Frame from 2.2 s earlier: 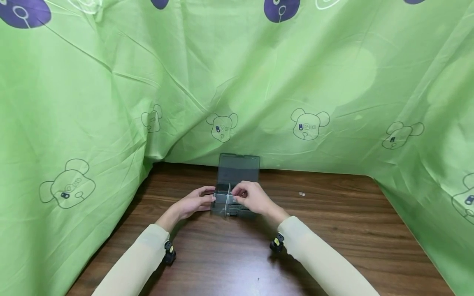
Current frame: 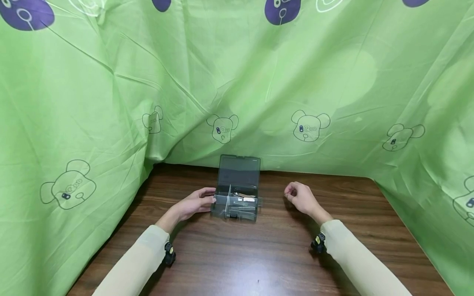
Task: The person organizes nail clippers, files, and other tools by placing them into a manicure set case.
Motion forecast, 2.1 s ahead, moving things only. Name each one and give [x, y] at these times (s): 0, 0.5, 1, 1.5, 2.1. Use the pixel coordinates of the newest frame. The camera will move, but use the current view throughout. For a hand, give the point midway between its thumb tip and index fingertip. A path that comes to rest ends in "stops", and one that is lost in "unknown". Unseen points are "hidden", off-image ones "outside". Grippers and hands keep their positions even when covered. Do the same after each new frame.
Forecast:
small translucent plastic cap: [285, 195] [254, 194] [230, 197] [221, 201] hidden
right hand: [286, 195] [254, 194] [229, 199] [219, 202] [220, 202]

